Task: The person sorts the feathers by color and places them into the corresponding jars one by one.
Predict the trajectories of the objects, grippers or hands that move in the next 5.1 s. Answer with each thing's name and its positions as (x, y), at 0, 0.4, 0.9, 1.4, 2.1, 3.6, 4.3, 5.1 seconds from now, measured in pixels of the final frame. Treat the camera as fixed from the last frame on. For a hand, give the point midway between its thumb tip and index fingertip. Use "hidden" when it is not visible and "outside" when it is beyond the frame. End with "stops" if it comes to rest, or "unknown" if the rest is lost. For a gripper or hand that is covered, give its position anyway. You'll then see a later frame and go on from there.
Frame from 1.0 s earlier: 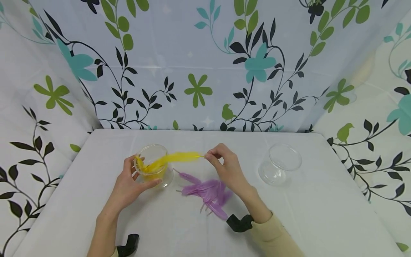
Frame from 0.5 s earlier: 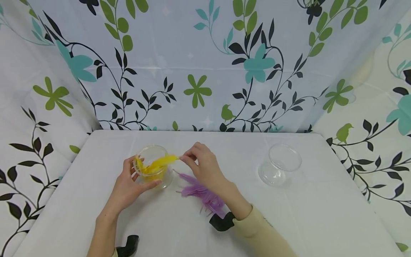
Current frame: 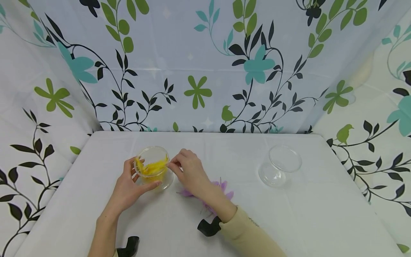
clear glass jar for purple feathers: (280, 166) (280, 166) (280, 166) (280, 166) (281, 166) (256, 173) stops
purple feather: hidden hidden hidden hidden hidden (209, 187) (209, 188) (223, 179)
right hand: (166, 166) (162, 168) (167, 170) (217, 160) (285, 160) (255, 171) stops

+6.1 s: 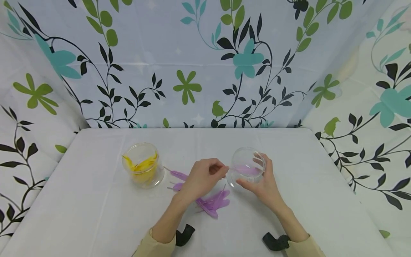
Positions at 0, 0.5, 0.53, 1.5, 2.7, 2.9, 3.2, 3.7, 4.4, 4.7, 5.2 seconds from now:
purple feather: hidden hidden hidden (200, 182) (195, 177) (195, 177) (196, 177) (196, 174) (206, 169) (213, 160) (225, 159)
left hand: (224, 170) (233, 167) (233, 168) (199, 171) (178, 188) (177, 190) (177, 189) (179, 187) (190, 176) (196, 171) (207, 169)

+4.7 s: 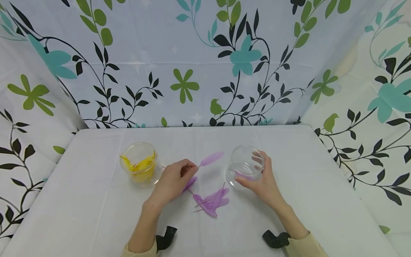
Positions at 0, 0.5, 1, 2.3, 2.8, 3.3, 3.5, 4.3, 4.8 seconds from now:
clear glass jar with yellow feathers: (141, 164) (141, 164) (141, 164) (141, 164) (141, 164) (141, 164) (140, 164) (129, 159) (129, 160)
purple feather: (211, 158) (224, 158) (238, 164) (244, 172) stops
left hand: (194, 170) (206, 169) (218, 166) (230, 166) (204, 163) (181, 172) (175, 171) (162, 169) (162, 170)

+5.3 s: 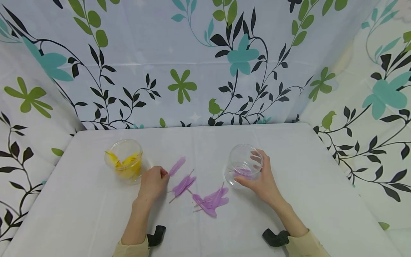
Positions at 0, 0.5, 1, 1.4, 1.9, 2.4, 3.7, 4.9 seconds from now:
purple feather: (177, 166) (179, 168) (182, 167) (188, 162) (198, 165) (207, 163) (240, 170) (243, 173)
left hand: (164, 177) (167, 178) (170, 179) (177, 175) (184, 173) (193, 172) (224, 168) (232, 164)

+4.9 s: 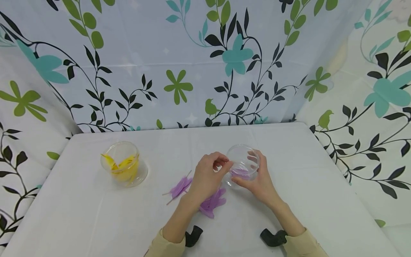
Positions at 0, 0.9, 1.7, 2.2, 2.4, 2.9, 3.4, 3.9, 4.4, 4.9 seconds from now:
purple feather: (179, 186) (179, 186) (179, 186) (184, 186) (184, 190) (185, 196) (194, 190) (204, 186) (215, 175) (224, 162)
left hand: (228, 163) (177, 173) (183, 173) (186, 175) (185, 177) (186, 179) (191, 172) (197, 167) (200, 162) (204, 157)

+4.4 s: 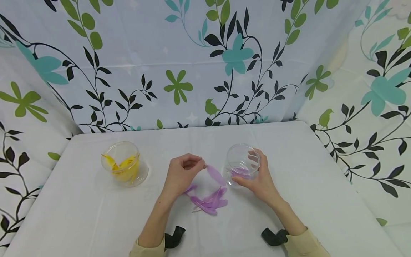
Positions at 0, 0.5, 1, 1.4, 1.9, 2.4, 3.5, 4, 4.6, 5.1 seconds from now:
purple feather: (216, 175) (224, 163) (232, 159) (239, 161) (242, 169) stops
purple feather: (189, 188) (189, 188) (189, 188) (189, 188) (189, 188) (189, 188) (182, 187) (180, 181) (180, 176) (183, 171)
left hand: (201, 163) (204, 157) (214, 159) (220, 162) (229, 167) (216, 166) (161, 195) (161, 195) (163, 192) (169, 189)

